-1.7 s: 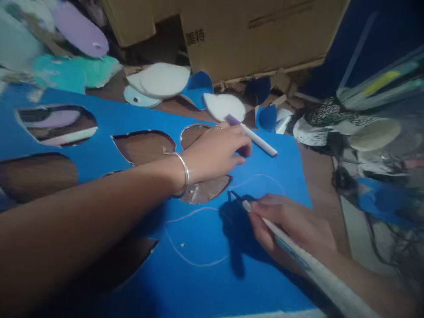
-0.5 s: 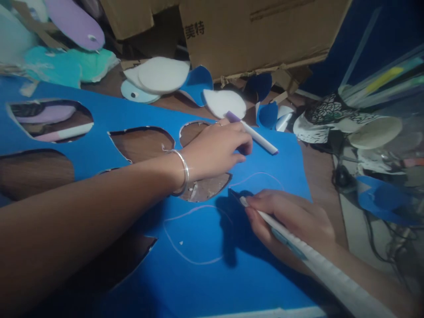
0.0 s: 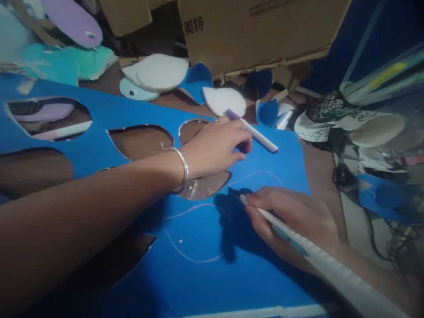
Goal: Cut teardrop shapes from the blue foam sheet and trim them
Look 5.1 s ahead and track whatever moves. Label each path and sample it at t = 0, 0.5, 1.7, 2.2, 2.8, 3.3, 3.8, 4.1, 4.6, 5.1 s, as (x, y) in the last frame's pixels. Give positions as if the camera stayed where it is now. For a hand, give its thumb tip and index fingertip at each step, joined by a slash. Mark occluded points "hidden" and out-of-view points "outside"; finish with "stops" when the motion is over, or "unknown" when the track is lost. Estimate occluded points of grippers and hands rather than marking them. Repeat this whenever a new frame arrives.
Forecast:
white craft knife: (309, 252) (318, 252) (323, 253) (325, 255) (327, 256) (329, 257) (330, 258) (332, 258) (335, 261) (338, 262)
right hand: (253, 204)/(250, 212) (255, 204)/(250, 213) (258, 207)/(256, 217) (258, 208)/(255, 217) (259, 211)/(257, 222) (262, 214)/(257, 219) (261, 214)/(260, 223) (264, 216)/(261, 227) (265, 217)/(266, 229) (269, 220)/(264, 227)

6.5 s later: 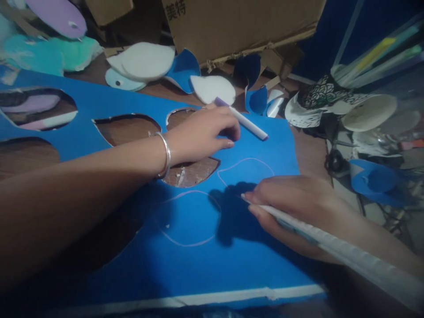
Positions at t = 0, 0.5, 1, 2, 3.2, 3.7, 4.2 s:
white craft knife: (328, 243) (330, 244) hidden hidden (343, 224) (335, 230) (332, 234)

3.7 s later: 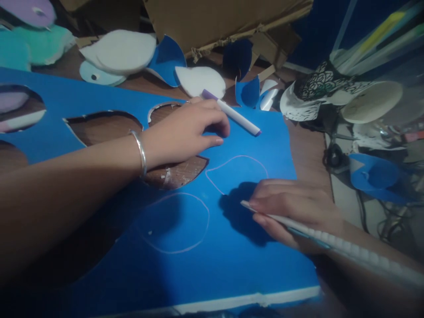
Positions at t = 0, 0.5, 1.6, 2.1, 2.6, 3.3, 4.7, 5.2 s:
white craft knife: (329, 242) (326, 245) (323, 242) (328, 239) (333, 240) (339, 240) hidden hidden
right hand: (255, 217)/(251, 219) (253, 216)/(250, 220) (250, 212)/(252, 221) (251, 212)/(258, 222) stops

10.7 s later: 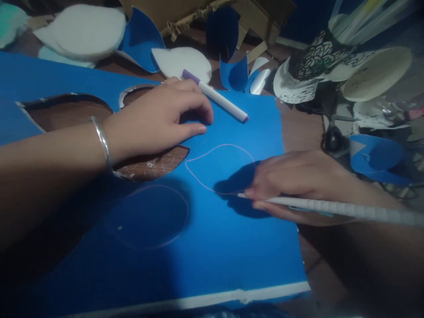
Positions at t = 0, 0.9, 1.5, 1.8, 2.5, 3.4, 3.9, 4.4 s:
white craft knife: (330, 208) (332, 197) (334, 193) (334, 191) (337, 186) (341, 175) (347, 170) (362, 164)
right hand: (253, 208)/(264, 210) (263, 207)/(261, 205) (265, 204)/(259, 203) (269, 203)/(260, 204) (273, 199)/(259, 199) (278, 197)/(269, 198) (289, 190)/(289, 186) (297, 174)/(286, 162)

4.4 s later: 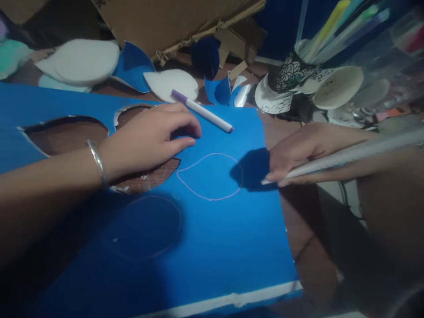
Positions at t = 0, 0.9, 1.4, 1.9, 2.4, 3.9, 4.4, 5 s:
white craft knife: (341, 158) (329, 169) (330, 156) (324, 168) (318, 164) (320, 166) (321, 169) (322, 175)
left hand: (195, 140)/(199, 138) (195, 129)/(199, 131) (212, 188)/(222, 156) (206, 184)/(221, 153) (203, 183)/(221, 153) (206, 181)/(221, 155) stops
right hand: (288, 174)/(276, 164) (267, 156)/(264, 149) (282, 139)/(273, 145) (264, 156)/(258, 152) (263, 155)/(256, 149) (257, 158)/(254, 155) (257, 158)/(251, 156) (259, 160)/(254, 160)

